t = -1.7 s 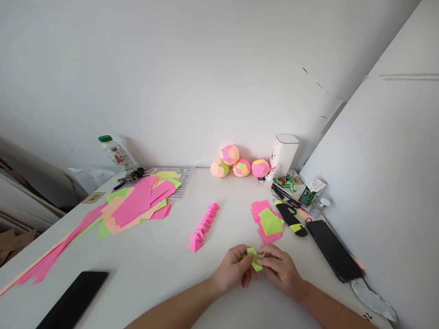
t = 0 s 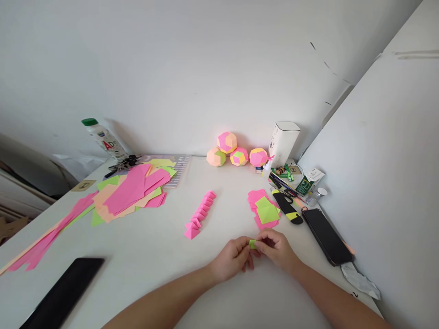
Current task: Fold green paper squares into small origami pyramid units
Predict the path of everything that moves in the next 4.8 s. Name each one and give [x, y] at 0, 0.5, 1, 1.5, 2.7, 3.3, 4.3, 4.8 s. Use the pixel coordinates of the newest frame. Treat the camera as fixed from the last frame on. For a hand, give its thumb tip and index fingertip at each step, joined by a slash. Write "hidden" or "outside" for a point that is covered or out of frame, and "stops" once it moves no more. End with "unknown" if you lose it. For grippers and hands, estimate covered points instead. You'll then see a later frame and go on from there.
small folded green paper: [252, 244] [253, 244] [255, 243] [254, 244] [254, 251] [254, 249] [256, 251] [256, 253]
left hand: [255, 245]/[260, 252] [257, 248]/[254, 253] [255, 247]/[249, 253] [257, 246]/[248, 250] [253, 241]/[255, 251] [253, 242]/[252, 246] [257, 247]/[255, 250] [258, 249]/[257, 251]
right hand: [255, 242]/[257, 246] [256, 243]/[259, 248] [255, 251]/[257, 252] [258, 251]/[260, 253] [261, 245]/[254, 245] [258, 244]/[256, 246] stops

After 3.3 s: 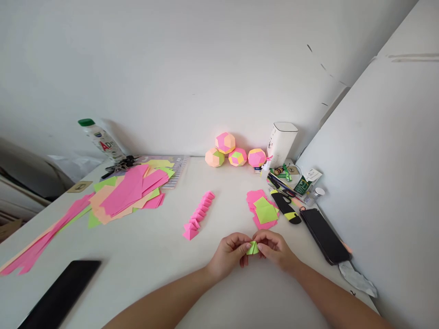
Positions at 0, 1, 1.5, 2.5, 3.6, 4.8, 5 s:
small folded green paper: [252, 249] [254, 251] [254, 253] [250, 247] [248, 241] [251, 241] [253, 244]
left hand: [252, 242]/[250, 246] [256, 247]/[253, 250] [256, 249]/[255, 251] [247, 239]/[251, 242] [249, 234]/[251, 243] [253, 246]/[253, 234] [254, 251]/[255, 236]

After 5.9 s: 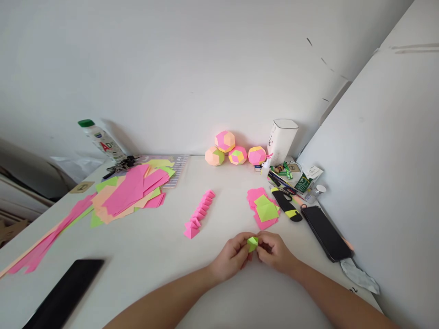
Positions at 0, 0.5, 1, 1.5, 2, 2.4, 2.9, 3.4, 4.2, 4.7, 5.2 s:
left hand: [253, 244]/[258, 240] [254, 246]/[255, 239] [257, 244]/[254, 245] [252, 243]/[249, 244] [251, 235]/[245, 245] [253, 237]/[248, 245] [253, 239]/[249, 250] [254, 240]/[248, 246] [254, 240]/[251, 249] [254, 251]/[250, 253] [255, 248]/[247, 250]
right hand: [258, 250]/[259, 255] [260, 250]/[259, 254] [255, 244]/[258, 251] [257, 248]/[252, 240] [257, 245]/[252, 249] [255, 246]/[251, 250] [254, 244]/[255, 249] [255, 243]/[259, 234] [257, 240]/[262, 247] [256, 250]/[260, 251] [259, 247]/[261, 251]

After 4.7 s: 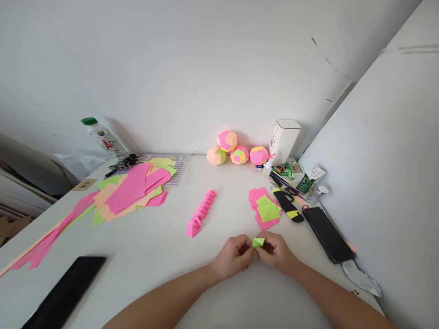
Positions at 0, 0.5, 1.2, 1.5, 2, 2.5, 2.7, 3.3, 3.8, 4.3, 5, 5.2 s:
left hand: [255, 252]/[251, 254] [256, 249]/[248, 250] [249, 246]/[245, 255] [250, 239]/[244, 254] [252, 234]/[248, 241] [250, 232]/[247, 242] [251, 233]/[248, 241] [255, 238]/[247, 245] [256, 241]/[248, 246] [256, 241]/[250, 248] [256, 239]/[251, 240] [254, 237]/[248, 237]
right hand: [257, 250]/[261, 252] [260, 247]/[262, 252] [260, 246]/[255, 231] [259, 244]/[254, 243] [259, 239]/[255, 240] [257, 243]/[255, 244] [258, 240]/[257, 246] [264, 231]/[264, 248] [258, 244]/[260, 248] [259, 251]/[263, 252] stops

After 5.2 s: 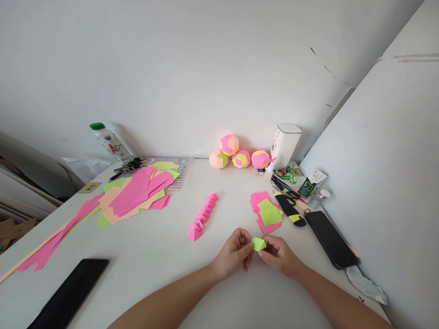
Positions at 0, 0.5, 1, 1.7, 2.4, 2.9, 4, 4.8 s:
small folded green paper: [259, 244] [259, 248] [257, 249] [257, 253] stops
left hand: [255, 240]/[250, 241] [255, 241]/[254, 245] [258, 244]/[251, 251] [260, 246]/[253, 251] stops
right hand: [259, 253]/[264, 255] [260, 250]/[256, 246] [258, 246]/[257, 250] [258, 247]/[258, 250] [258, 250]/[257, 253] stops

